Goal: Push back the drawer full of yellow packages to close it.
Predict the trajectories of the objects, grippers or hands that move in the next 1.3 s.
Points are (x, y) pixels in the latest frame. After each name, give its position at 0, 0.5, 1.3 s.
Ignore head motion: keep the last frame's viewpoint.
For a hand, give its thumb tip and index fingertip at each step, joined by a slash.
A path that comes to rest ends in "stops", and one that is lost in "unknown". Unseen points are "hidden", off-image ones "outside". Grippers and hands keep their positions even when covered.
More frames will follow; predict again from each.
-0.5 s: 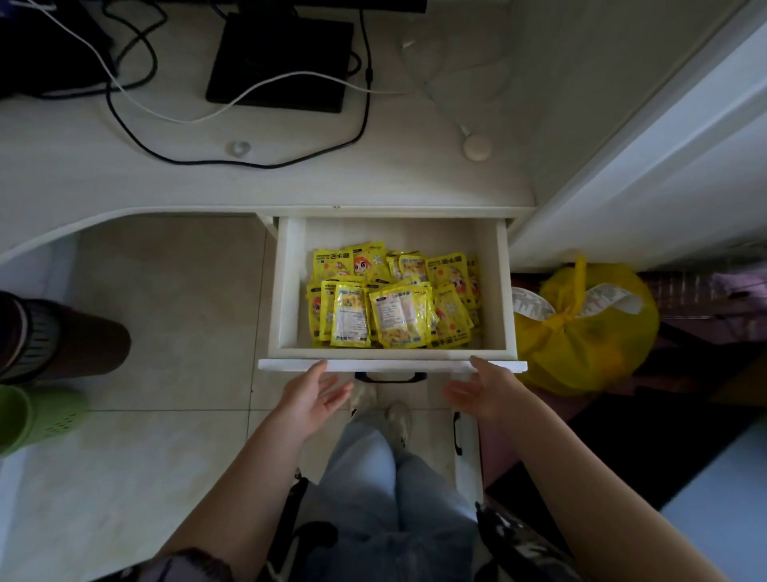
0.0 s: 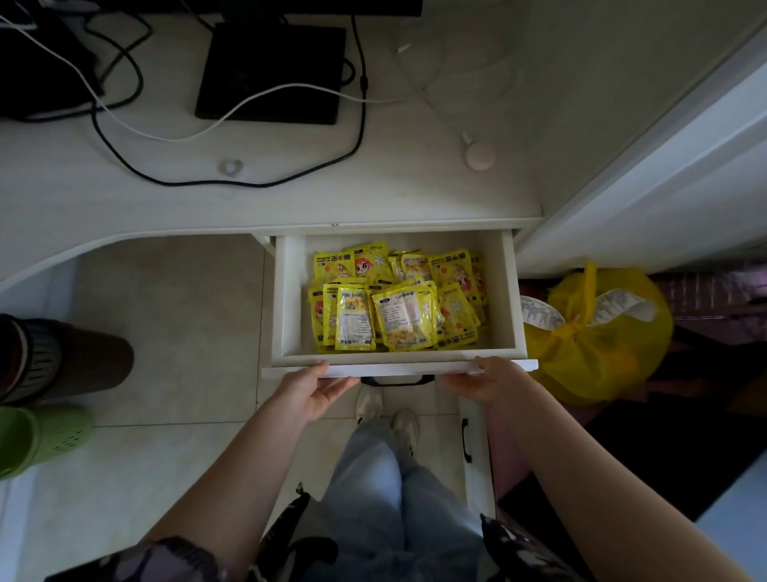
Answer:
white drawer with black handle: (398, 364) (396, 297) (389, 239)
left hand: (336, 364)/(338, 367) (336, 294)/(338, 298) (342, 244)/(326, 238)
right hand: (471, 360)/(469, 369) (464, 287)/(460, 298) (457, 232)/(455, 230)

